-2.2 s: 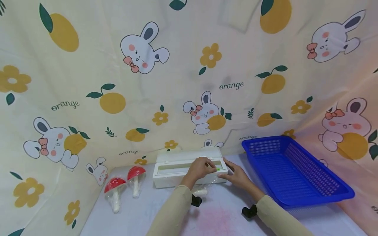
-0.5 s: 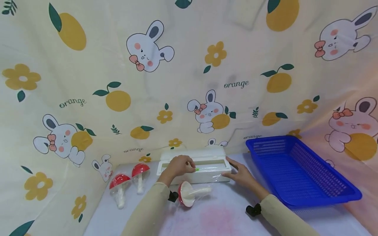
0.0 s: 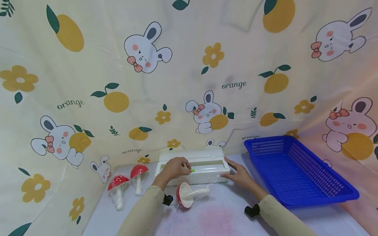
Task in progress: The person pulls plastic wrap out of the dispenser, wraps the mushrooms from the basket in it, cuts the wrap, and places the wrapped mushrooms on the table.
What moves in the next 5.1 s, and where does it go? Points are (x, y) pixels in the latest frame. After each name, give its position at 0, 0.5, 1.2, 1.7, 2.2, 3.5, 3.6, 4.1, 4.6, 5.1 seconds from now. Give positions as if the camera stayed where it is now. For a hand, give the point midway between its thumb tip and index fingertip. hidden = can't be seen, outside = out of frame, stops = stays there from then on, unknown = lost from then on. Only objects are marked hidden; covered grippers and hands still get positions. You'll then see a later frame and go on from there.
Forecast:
green slide cutter: (193, 170) (183, 171) (164, 173) (160, 173) stops
red-capped toy mushroom: (189, 195) (189, 195) (189, 195) (189, 195) (189, 195) (189, 195) (189, 195) (181, 196) stops
sheet of clear plastic wrap: (197, 189) (197, 189) (197, 189) (197, 189) (197, 189) (188, 193) (187, 194) stops
left hand: (194, 171) (185, 171) (166, 173) (162, 173) (168, 172) (175, 188) (176, 191) (180, 192) (184, 188) (184, 189)
right hand: (226, 165) (227, 165) (226, 166) (227, 165) (226, 165) (219, 180) (217, 183) (210, 190) (203, 187) (204, 191)

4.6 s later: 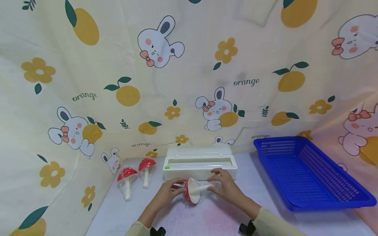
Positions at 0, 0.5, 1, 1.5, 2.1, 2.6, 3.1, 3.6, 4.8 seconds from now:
right hand: (211, 184) (211, 188) (211, 193) (212, 192) (210, 191) (210, 191) (211, 192) (210, 194) (211, 190)

